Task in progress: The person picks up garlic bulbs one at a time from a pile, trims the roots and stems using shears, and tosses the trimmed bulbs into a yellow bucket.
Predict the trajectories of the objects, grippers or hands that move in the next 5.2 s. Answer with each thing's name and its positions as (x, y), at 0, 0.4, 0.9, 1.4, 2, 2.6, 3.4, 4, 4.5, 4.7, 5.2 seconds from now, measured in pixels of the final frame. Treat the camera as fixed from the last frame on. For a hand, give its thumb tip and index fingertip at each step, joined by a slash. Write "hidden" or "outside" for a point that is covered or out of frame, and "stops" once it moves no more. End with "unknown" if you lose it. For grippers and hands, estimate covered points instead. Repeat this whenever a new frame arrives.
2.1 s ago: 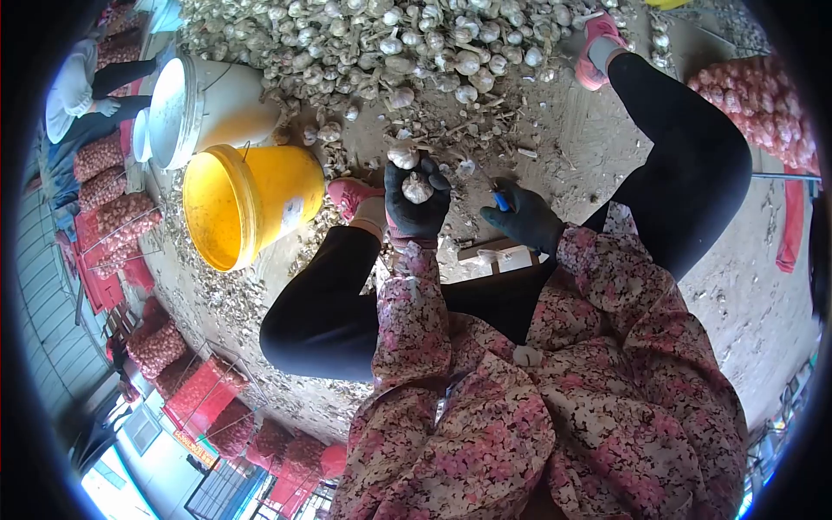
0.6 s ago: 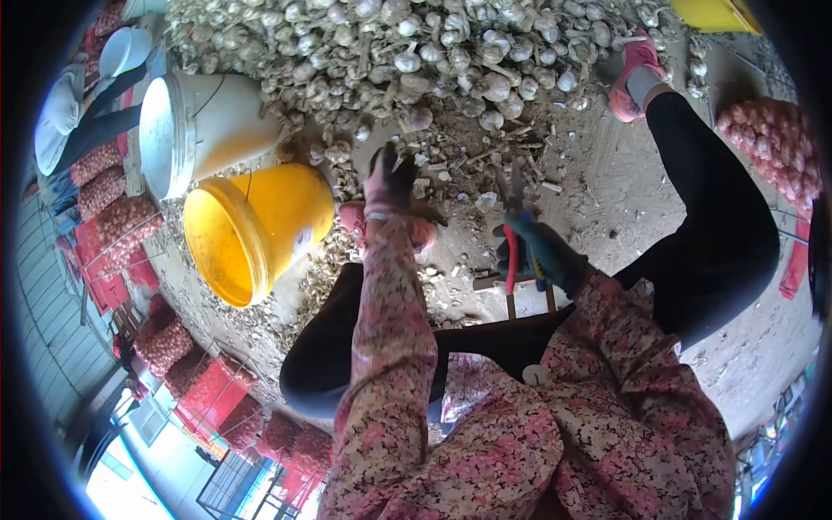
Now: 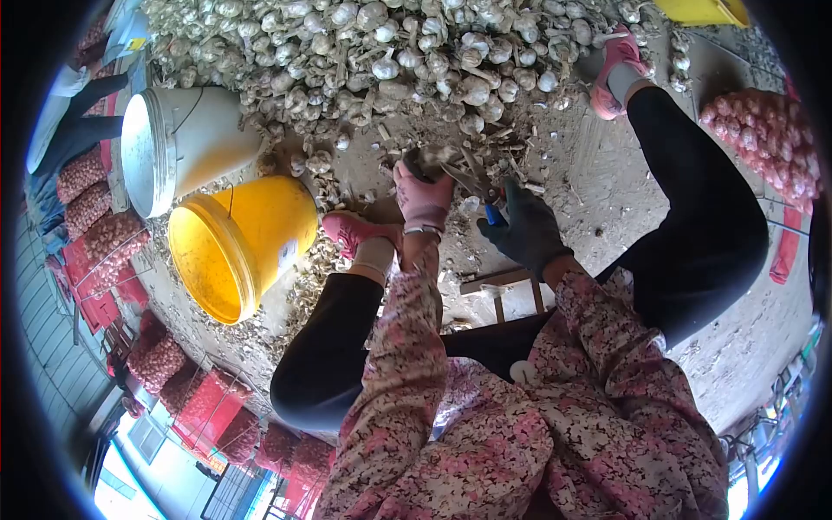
blue-handled shears: (482, 192) (480, 245) (505, 220) (477, 262) (485, 257) (508, 237) (479, 292) (450, 251) (418, 208) (364, 224) (370, 230)
small wooden stool: (510, 291) (510, 291) (510, 291) (510, 291) (510, 291) (510, 291) (493, 295) (487, 273) (441, 271) (449, 263) (449, 263)
garlic bulb: (426, 162) (442, 224) (421, 212) (421, 234) (445, 238) (451, 266) hidden hidden hidden hidden hidden
garlic bulb: hidden hidden hidden hidden hidden hidden hidden hidden (286, 211) (284, 214) (314, 228)
left hand: (441, 162)/(411, 148) (418, 210)/(453, 204) (435, 216)/(415, 200) (451, 251)/(402, 221) (473, 258)/(435, 223) (466, 289)/(459, 255) (332, 209)/(333, 199) (325, 159)/(303, 167) (289, 201)/(292, 204) (298, 214)/(272, 205) (336, 236)/(293, 218)
right hand: (485, 225)/(507, 190) (485, 270)/(494, 238) (498, 247)/(508, 229) (495, 285)/(496, 233) (495, 283)/(499, 229) (523, 250)/(523, 235) (490, 304)/(494, 287) (479, 317)/(483, 313) (418, 238)/(424, 210) (382, 251)/(375, 189) (384, 246)/(379, 200)

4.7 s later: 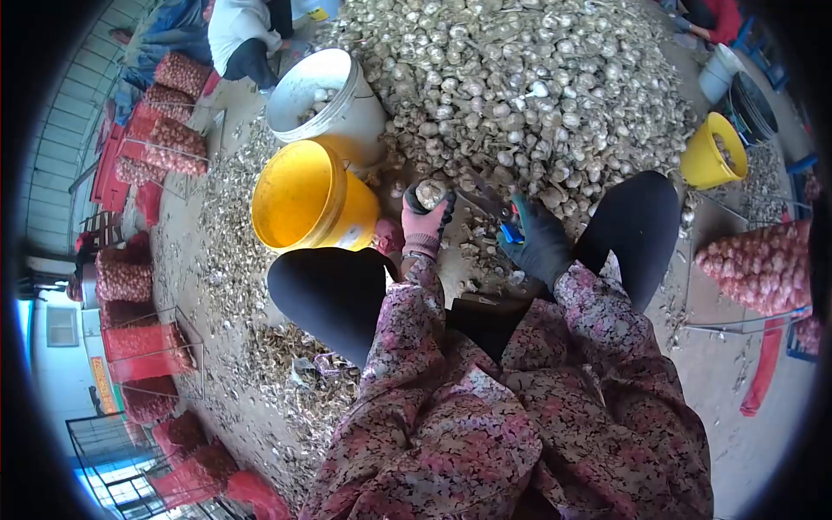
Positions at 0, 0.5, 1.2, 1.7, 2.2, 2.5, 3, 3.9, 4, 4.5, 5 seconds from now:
blue-handled shears: (501, 214) (483, 233) (506, 231) (512, 228) (457, 153) (444, 157) (454, 174) (486, 217) (486, 219) (503, 242) (481, 230)
garlic bulb: (430, 194) (449, 212) (463, 192) (438, 190) hidden hidden hidden hidden hidden hidden hidden
garlic bulb: hidden hidden hidden hidden hidden hidden hidden (453, 202) (455, 202) (482, 216) (452, 214)
left hand: (444, 198)/(424, 184) (461, 224)/(440, 198) (445, 190)/(468, 184) (421, 187)/(430, 187) (428, 199)/(427, 199) (441, 210)/(440, 210) (407, 189)/(432, 192) (461, 214)/(449, 193) (465, 215)/(454, 195) (488, 227)/(481, 205) (470, 223)/(458, 210)
right hand: (503, 235)/(517, 198) (489, 245)/(499, 216) (497, 244)/(506, 227) (496, 229)/(498, 241) (469, 157)/(471, 135) (459, 157)/(456, 136) (456, 179)/(462, 170) (494, 234)/(501, 194) (493, 237)/(501, 199) (500, 244)/(508, 231) (486, 249)/(494, 214)

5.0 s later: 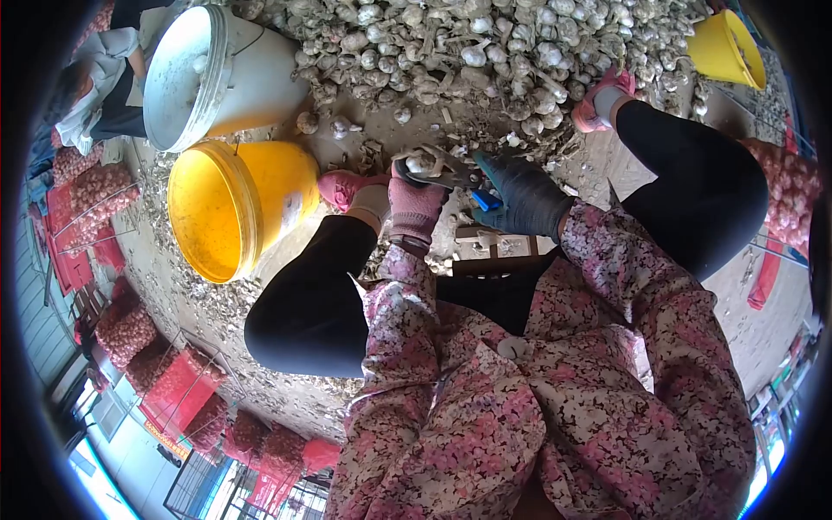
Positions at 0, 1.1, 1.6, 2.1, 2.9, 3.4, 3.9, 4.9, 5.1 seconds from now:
blue-handled shears: (469, 182) (494, 193) (488, 162) (484, 139) (457, 131) (496, 176) (504, 169) (503, 160) (533, 127)
garlic bulb: (422, 162) (453, 178) (413, 184) hidden hidden hidden hidden hidden hidden
garlic bulb: (342, 126) (342, 126) (342, 126) (342, 126) (403, 123) (445, 155) (458, 155) (369, 166) (192, 252)
left hand: (450, 170)/(428, 152) (474, 194)/(453, 163) (438, 197)/(419, 159) (361, 151)/(351, 144) (428, 135)/(390, 109) (471, 167)/(431, 135) (478, 177)/(462, 140) (356, 193)/(363, 162) (253, 193)/(274, 154)
right hand: (483, 209)/(482, 154) (496, 210)/(495, 162) (490, 173)/(503, 167) (475, 159)/(484, 158) (475, 153)/(479, 105) (501, 198)/(508, 151) (504, 181)/(514, 166) (491, 181)/(493, 190) (517, 129)/(517, 139)

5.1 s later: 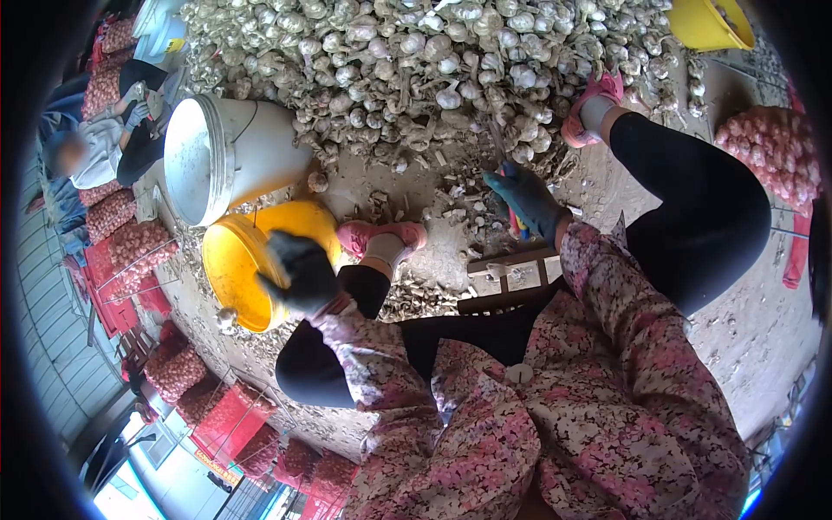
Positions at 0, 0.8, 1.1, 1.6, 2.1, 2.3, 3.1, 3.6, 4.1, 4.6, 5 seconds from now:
blue-handled shears: (506, 166) (469, 182) (472, 222) (477, 213) (463, 227) (464, 226) (491, 210) (497, 194) (476, 181) (470, 219) (472, 226)
garlic bulb: hidden (419, 161) (424, 206) (426, 207) (420, 210) (424, 216) (276, 288) hidden hidden hidden hidden
garlic bulb: hidden hidden hidden hidden hidden hidden hidden hidden (405, 157) (418, 195) (427, 208)
left hand: (265, 272)/(278, 235) (389, 183)/(428, 180) (397, 194)/(430, 197) (414, 204)/(435, 202) (434, 221)/(409, 199) (445, 222)/(422, 204) (291, 296)/(294, 266) (430, 160)/(427, 155) (423, 172)/(424, 164) (437, 214)/(408, 181) (450, 228)/(423, 194)
right hand: (488, 174)/(494, 180) (464, 201)/(482, 188) (479, 246)/(489, 223) (472, 246)/(479, 225) (475, 245)/(470, 195) (479, 245)/(474, 201) (486, 227)/(502, 215) (483, 208)/(500, 200) (474, 203)/(490, 181) (486, 240)/(489, 186) (484, 245)/(487, 194)

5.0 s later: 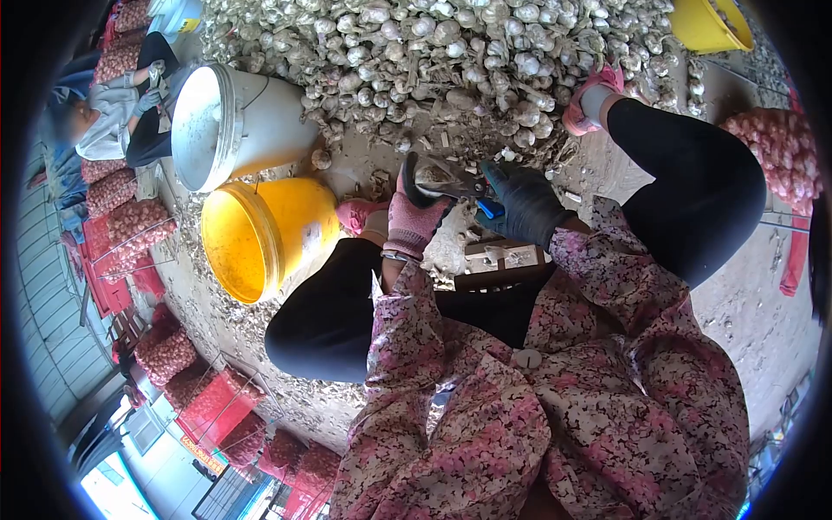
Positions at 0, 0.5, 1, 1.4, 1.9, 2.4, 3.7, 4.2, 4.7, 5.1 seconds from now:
blue-handled shears: (473, 194) (476, 195) (509, 180) (464, 192) (490, 175) (508, 141) (473, 181) (482, 201) (483, 198) (496, 178)
garlic bulb: (429, 175) (433, 179) (432, 181) (411, 174) (227, 257) hidden hidden hidden hidden hidden
garlic bulb: hidden hidden hidden hidden hidden hidden (418, 171) (429, 189) (424, 198) (407, 187)
left hand: (451, 195)/(426, 162) (453, 194)/(431, 165) (436, 197)/(429, 166) (427, 186)/(434, 173) (270, 230)/(277, 194) (440, 109)/(430, 107) (442, 188)/(409, 152) (448, 198)/(427, 181) (433, 203)/(435, 196) (422, 196)/(428, 191)
right hand: (484, 213)/(489, 163) (488, 218)/(487, 176) (510, 195)/(518, 184) (466, 217)/(476, 173) (472, 186)/(477, 196) (492, 147)/(492, 155) (488, 202)/(489, 149) (498, 214)/(493, 194) (511, 209)/(501, 193) (500, 194)/(499, 165)

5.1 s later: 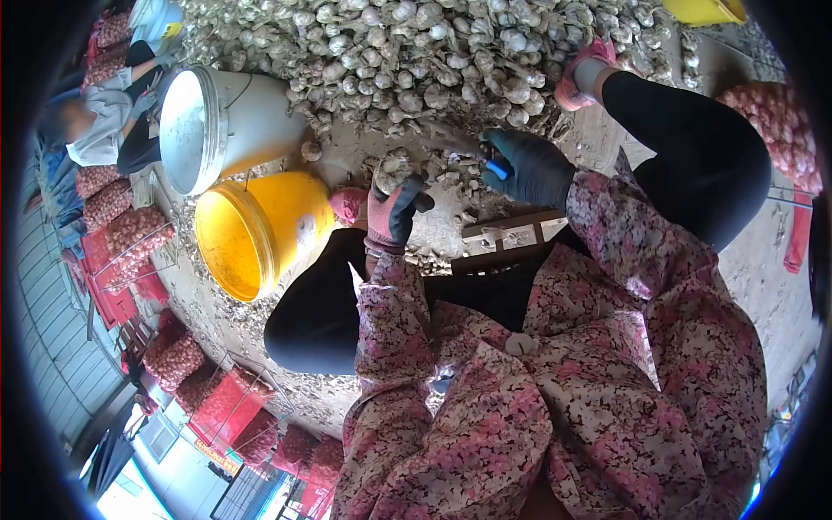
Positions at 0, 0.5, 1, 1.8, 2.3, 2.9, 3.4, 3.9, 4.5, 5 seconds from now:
blue-handled shears: (486, 156) (467, 178) (480, 189) (482, 144) (463, 173) (451, 156) (467, 159) (464, 174) (484, 184) (501, 186)
garlic bulb: (394, 172) (418, 178) (357, 163) (216, 260) hidden hidden hidden hidden hidden hidden
garlic bulb: hidden hidden hidden hidden (410, 153) (406, 162) (403, 169) (420, 171) (442, 187) (446, 194)
left hand: (410, 179)/(416, 174) (428, 193)/(412, 168) (360, 182)/(370, 161) (298, 220)/(310, 199) (382, 158)/(415, 156) (412, 169)/(452, 180) (420, 173)/(395, 157) (440, 181)/(406, 158) (459, 194)/(441, 177) (453, 208)/(457, 187)
right hand: (491, 173)/(489, 142) (482, 196)/(469, 158) (465, 209)/(471, 185) (496, 144)/(489, 114) (466, 180)/(472, 165) (443, 182)/(451, 153) (461, 180)/(464, 156) (479, 193)/(468, 147) (512, 201)/(498, 172) (524, 192)/(512, 172)

